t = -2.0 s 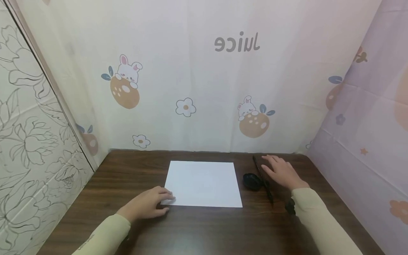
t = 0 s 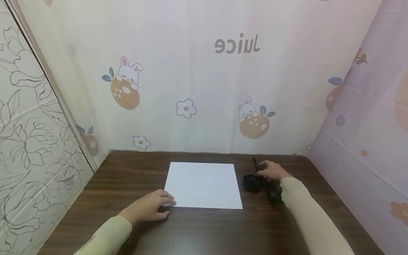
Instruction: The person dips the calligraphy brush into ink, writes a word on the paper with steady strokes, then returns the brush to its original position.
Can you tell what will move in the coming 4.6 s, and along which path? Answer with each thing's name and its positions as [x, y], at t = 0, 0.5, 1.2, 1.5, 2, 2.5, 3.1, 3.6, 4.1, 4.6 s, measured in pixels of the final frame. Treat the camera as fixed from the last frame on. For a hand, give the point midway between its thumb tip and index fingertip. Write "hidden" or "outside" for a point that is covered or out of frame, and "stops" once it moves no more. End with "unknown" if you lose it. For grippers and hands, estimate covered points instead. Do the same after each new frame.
black calligraphy brush: [263, 181] [263, 181] [264, 180] [265, 177] [264, 168] [264, 158] [263, 152] [262, 151] [261, 153] [259, 154]
right hand: [266, 171] [266, 171] [268, 168] [269, 164] [268, 154] [269, 146] [270, 142] [270, 141] [269, 143] [267, 145]

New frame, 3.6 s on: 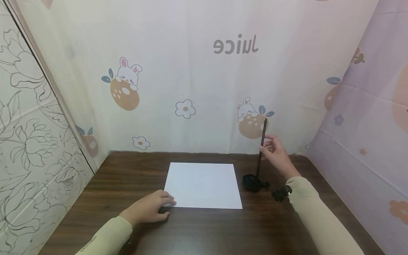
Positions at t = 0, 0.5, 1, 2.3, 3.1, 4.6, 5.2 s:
black calligraphy brush: [261, 151] [260, 153] [258, 154] [262, 153] [268, 153] [274, 153] [275, 152]
right hand: [269, 141] [268, 143] [266, 144] [271, 144] [281, 144] [288, 144] [289, 143]

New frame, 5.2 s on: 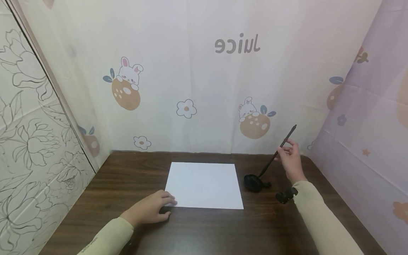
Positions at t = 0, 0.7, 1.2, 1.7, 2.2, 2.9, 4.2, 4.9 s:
black calligraphy brush: [277, 152] [280, 151] [282, 149] [279, 145] [273, 141] [258, 139] [218, 139] [198, 142]
right hand: [291, 143] [293, 142] [295, 141] [291, 137] [284, 134] [267, 132] [226, 133] [204, 137]

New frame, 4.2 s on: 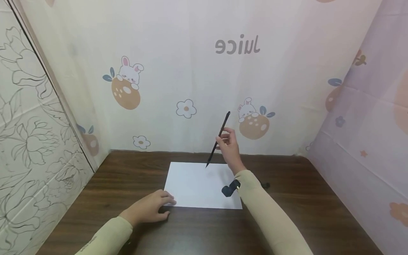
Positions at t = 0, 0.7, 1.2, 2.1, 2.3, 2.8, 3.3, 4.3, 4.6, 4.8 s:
black calligraphy brush: [218, 139] [198, 142] [188, 145] [180, 148] [179, 148] [177, 149] stops
right hand: [225, 133] [204, 137] [194, 140] [186, 144] [184, 144] [181, 146] stops

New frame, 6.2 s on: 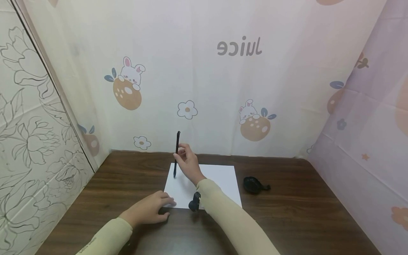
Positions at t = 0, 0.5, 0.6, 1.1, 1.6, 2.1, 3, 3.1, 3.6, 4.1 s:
right hand: [181, 150] [180, 151] [181, 151] [180, 152] [179, 153] [179, 153] [178, 154] [178, 154] [181, 150] [187, 145]

